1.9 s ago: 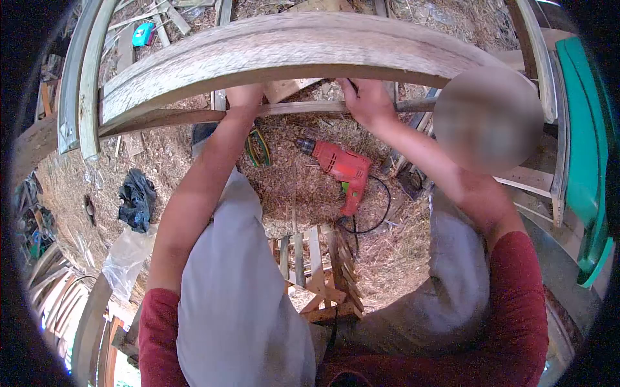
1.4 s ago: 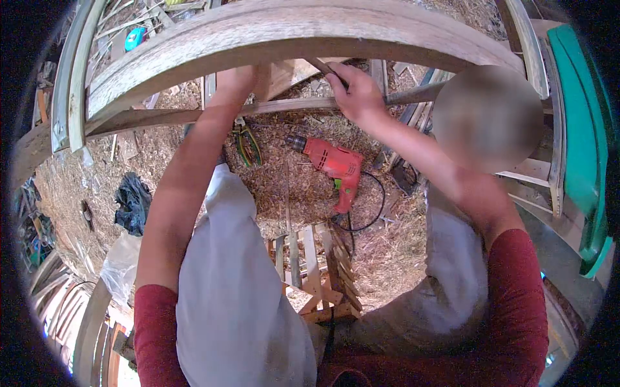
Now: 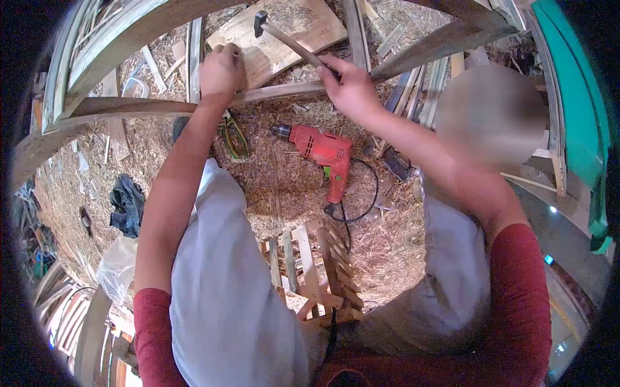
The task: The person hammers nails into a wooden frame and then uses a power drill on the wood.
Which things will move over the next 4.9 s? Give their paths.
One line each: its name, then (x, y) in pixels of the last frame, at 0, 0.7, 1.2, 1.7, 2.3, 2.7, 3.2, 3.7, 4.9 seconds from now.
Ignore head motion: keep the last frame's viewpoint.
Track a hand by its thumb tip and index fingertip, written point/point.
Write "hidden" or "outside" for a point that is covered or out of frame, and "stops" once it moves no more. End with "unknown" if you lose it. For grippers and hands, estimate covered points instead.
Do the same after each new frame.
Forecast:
hammer with wooden handle: (295, 47) (293, 51) (278, 54) (266, 55) (267, 53) (263, 48) (265, 47) (268, 53) (266, 45)
left hand: (236, 56)/(236, 54) (229, 70)/(238, 58) (231, 74)/(238, 58) stops
right hand: (320, 69)/(322, 62) (315, 72)/(319, 60) (307, 71)/(307, 61) (301, 72)/(300, 62) (304, 70)/(297, 59) (300, 64)/(297, 53) (301, 62)/(297, 52) (301, 66)/(297, 56) (303, 63)/(302, 54)

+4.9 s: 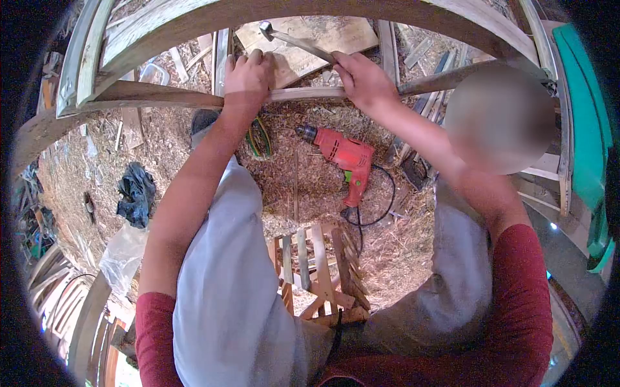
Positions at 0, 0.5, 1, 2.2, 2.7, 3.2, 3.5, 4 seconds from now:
hammer with wooden handle: (302, 45) (304, 49) (302, 54) (306, 35) (304, 31) (357, 112) (299, 222) hidden
left hand: (263, 70)/(268, 57) (265, 70)/(270, 55) (265, 69)/(267, 56) (285, 64)/(276, 43) (284, 52)/(282, 46) (219, 159)/(226, 155) (109, 154)/(116, 140) unknown
right hand: (339, 69)/(337, 58) (334, 69)/(335, 63) (338, 73)/(335, 63) (338, 67)/(339, 55) (334, 55)/(333, 49) (404, 163)/(398, 139) (370, 304)/(368, 268) unknown

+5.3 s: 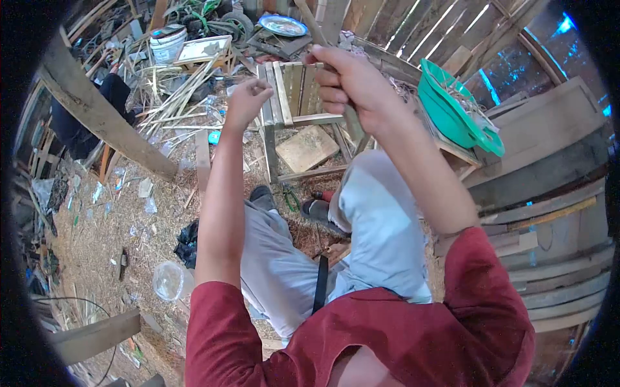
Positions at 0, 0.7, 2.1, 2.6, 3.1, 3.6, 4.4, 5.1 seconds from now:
hammer with wooden handle: (318, 41) (347, 68) (331, 75) (322, 88) (318, 105) (316, 86) (306, 110) (312, 125)
small metal nail: (270, 90) (287, 114) (289, 119) (287, 119) stops
left hand: (271, 93)/(267, 90) (287, 113)/(286, 115) (287, 119)/(284, 118) (286, 120)/(282, 118) (287, 120)/(284, 119) (286, 123)/(282, 122) stops
right hand: (316, 52)/(306, 65) (343, 76)/(341, 82) (331, 88)/(333, 96) (326, 97)/(321, 109) (318, 115)/(322, 126) (305, 101)/(311, 100) (317, 115)/(315, 130) (326, 131)/(327, 139)

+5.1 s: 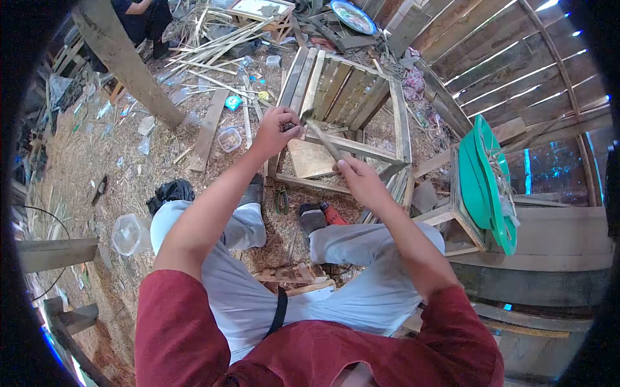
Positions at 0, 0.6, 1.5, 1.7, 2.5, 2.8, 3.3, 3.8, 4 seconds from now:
hammer with wooden handle: (328, 145) (331, 144) (332, 141) (330, 145) (329, 146) (329, 145) (341, 126) (338, 71) (330, 46)
left hand: (300, 130)/(296, 126) (301, 130)/(295, 127) (299, 130)/(292, 127) (300, 130)/(294, 127) (299, 132)/(294, 128) (299, 130)/(295, 128) (306, 143)/(305, 121) (309, 135)/(308, 111) (309, 132)/(307, 111)
right hand: (341, 161)/(339, 168) (344, 163)/(343, 170) (345, 160)/(341, 169) (345, 162)/(341, 171) (344, 161)/(341, 172) (344, 162)/(340, 172) (352, 146)/(347, 160) (335, 83)/(339, 88) (326, 56)/(333, 55)

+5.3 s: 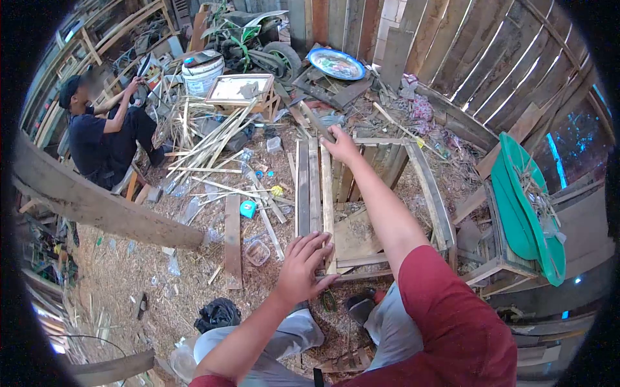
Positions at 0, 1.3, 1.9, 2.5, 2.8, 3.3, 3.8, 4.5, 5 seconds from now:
hammer with wooden handle: (322, 129) (320, 125) (320, 126) (321, 127) (321, 126) (320, 126) (360, 107) (365, 306) (360, 296)
left hand: (336, 275)/(332, 247) (336, 275)/(333, 248) (336, 275)/(333, 245) (334, 273)/(328, 238) (335, 274)/(332, 243) (335, 274)/(332, 245) (335, 282)/(330, 254) (317, 278)/(330, 256) (317, 279)/(327, 258)
right hand: (320, 140)/(326, 130) (320, 140)/(325, 132) (320, 140)/(326, 131) (320, 140)/(326, 130) (320, 140)/(326, 130) (319, 140)/(325, 130) (356, 117)/(353, 120) (372, 331)/(366, 328) (371, 317)/(369, 314)

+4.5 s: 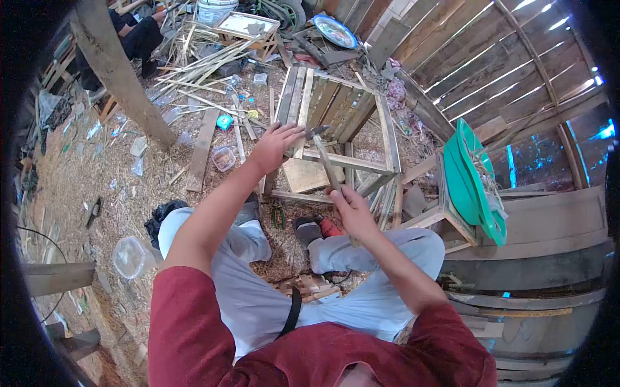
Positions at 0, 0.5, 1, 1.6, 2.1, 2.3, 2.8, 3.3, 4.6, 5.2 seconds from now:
hammer with wooden handle: (328, 167) (324, 165) (322, 165) (322, 162) (322, 162) (331, 147) (324, 149) (323, 145) (323, 158) (325, 160)
right hand: (332, 193)/(325, 196) (331, 185)/(327, 190) (332, 183)/(328, 188) (332, 181)/(326, 188) (333, 179)/(328, 188) (338, 170)/(331, 177) (334, 170)/(329, 177) (335, 167)/(328, 171) (336, 174)/(329, 182) (336, 176)/(328, 183)

